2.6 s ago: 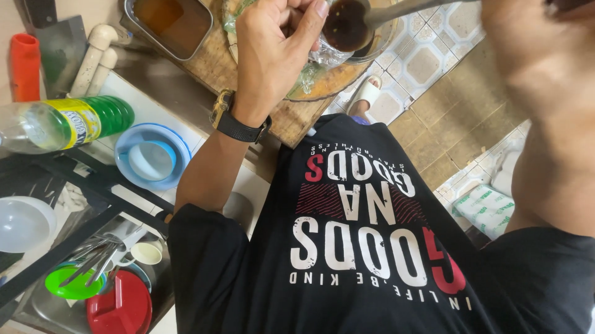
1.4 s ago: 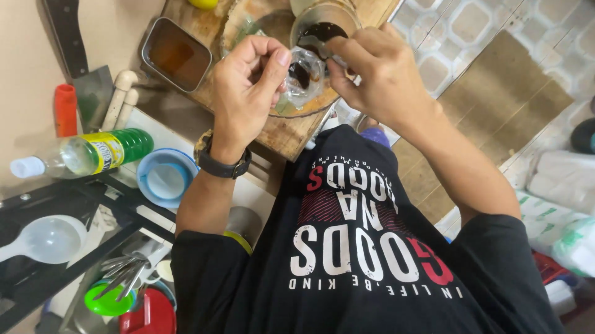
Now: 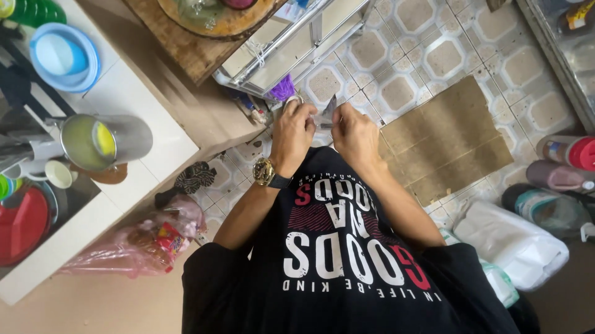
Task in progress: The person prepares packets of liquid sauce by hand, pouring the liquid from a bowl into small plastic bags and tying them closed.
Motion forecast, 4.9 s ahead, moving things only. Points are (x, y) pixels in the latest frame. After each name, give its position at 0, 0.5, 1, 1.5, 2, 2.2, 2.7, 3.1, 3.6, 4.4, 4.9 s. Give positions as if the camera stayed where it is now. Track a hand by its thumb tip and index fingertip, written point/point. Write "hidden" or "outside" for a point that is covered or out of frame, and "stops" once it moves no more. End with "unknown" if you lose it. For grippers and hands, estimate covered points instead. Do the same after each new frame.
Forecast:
small clear plastic bag: (326, 113) (299, 135) (256, 123) (254, 98) (271, 71) (243, 59) (209, 29) (193, 6) (180, 7) (196, 27) (213, 34)
left hand: (312, 119)/(314, 110) (293, 132)/(295, 128) (250, 115)/(254, 106) (244, 95)/(246, 86) (255, 64)/(256, 63) (250, 26)/outside (230, 37)/(245, 39) (196, 29)/(232, 19) (185, 33)/(218, 45) (177, 29)/(201, 54) (210, 38)/(228, 51)
right hand: (336, 128)/(336, 123) (295, 136)/(295, 133) (252, 117)/(258, 121) (259, 100)/(260, 104) (279, 89)/(276, 73) (243, 59)/(233, 59) outside/(193, 15) outside outside (204, 26)/(232, 13) (229, 44)/(230, 20)

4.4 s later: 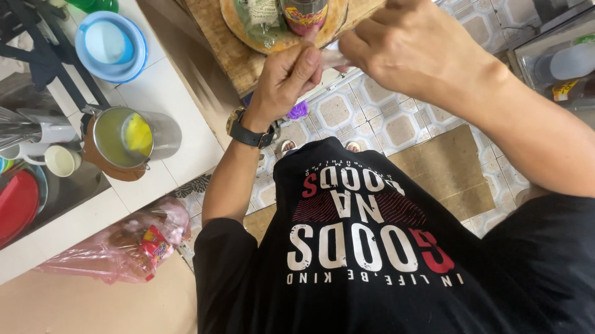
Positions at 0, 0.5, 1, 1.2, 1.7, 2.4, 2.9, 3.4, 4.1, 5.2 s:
small clear plastic bag: (329, 59) (336, 66) (362, 66) (359, 90) (364, 88) (366, 103) (355, 92) (362, 68) (343, 71) (337, 82)
left hand: (318, 59)/(319, 82) (337, 70)/(340, 83) (354, 83)/(352, 94) (348, 83)/(343, 98) (355, 87)/(349, 99) (355, 89)/(349, 103) (344, 87)/(337, 100) (343, 86)/(345, 101) (336, 60)/(345, 69) (330, 86)/(327, 87)
right hand: (336, 60)/(369, 55) (352, 79)/(351, 57) (377, 56)/(364, 52) (366, 106)/(379, 104) (385, 91)/(391, 90) (378, 123)/(385, 128) (376, 101)/(380, 98) (376, 68)/(371, 66) (342, 30)/(345, 33) (341, 83)/(343, 84)

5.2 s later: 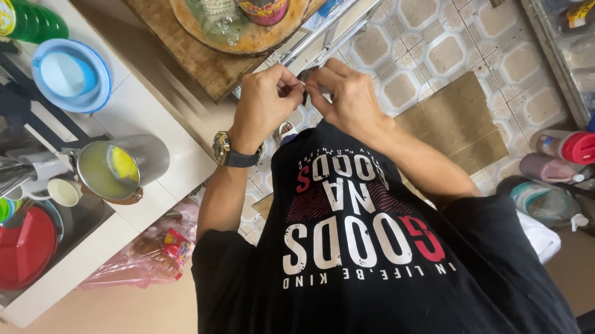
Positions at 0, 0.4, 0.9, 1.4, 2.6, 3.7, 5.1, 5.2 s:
small clear plastic bag: (306, 83) (307, 78) (309, 79) (314, 78) (331, 97) (317, 83) hidden hidden
left hand: (300, 88)/(296, 90) (298, 83)/(301, 88) (304, 85)/(301, 82) (306, 90)/(308, 85) (318, 90)/(320, 89) (301, 87)/(305, 88) (285, 78)/(283, 70) (280, 93)/(281, 87)
right hand: (311, 85)/(312, 86) (307, 94)/(304, 94) (311, 96)/(306, 95) (312, 93)/(312, 90) (322, 101)/(326, 82) (306, 91)/(315, 86) unknown

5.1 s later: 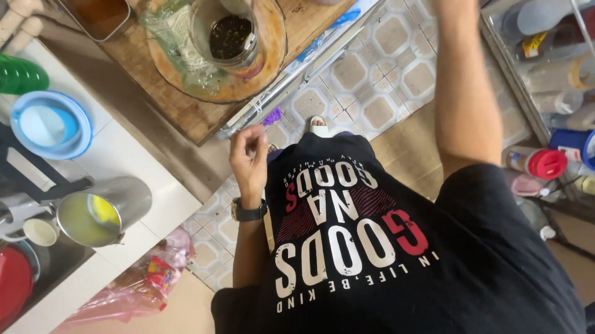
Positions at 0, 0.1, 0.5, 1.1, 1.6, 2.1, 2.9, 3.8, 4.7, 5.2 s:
small clear plastic bag: hidden hidden hidden hidden hidden (207, 78) (199, 91) (193, 72) (230, 105) (275, 110)
left hand: (264, 136)/(261, 130) (259, 146)/(260, 143) (200, 117)/(190, 105) (189, 62)/(189, 60) (187, 69)/(179, 41) (201, 69)/(205, 65) (200, 71)/(197, 68) (180, 62)/(182, 56) (226, 106)/(227, 83) (258, 121)/(258, 115)

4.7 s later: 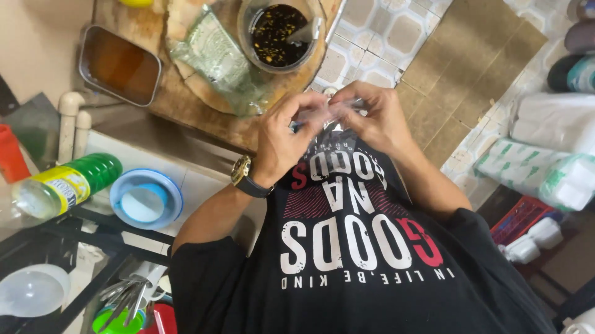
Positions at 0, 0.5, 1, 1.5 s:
small clear plastic bag: (327, 113) (375, 95) (417, 74) (365, 63)
left hand: (330, 118)/(316, 93) (363, 117)/(355, 109) (381, 80)/(376, 76) (375, 71)/(366, 80)
right hand: (328, 115)/(331, 103) (400, 63)/(395, 71) (479, 38)/(473, 42) (367, 87)/(374, 85)

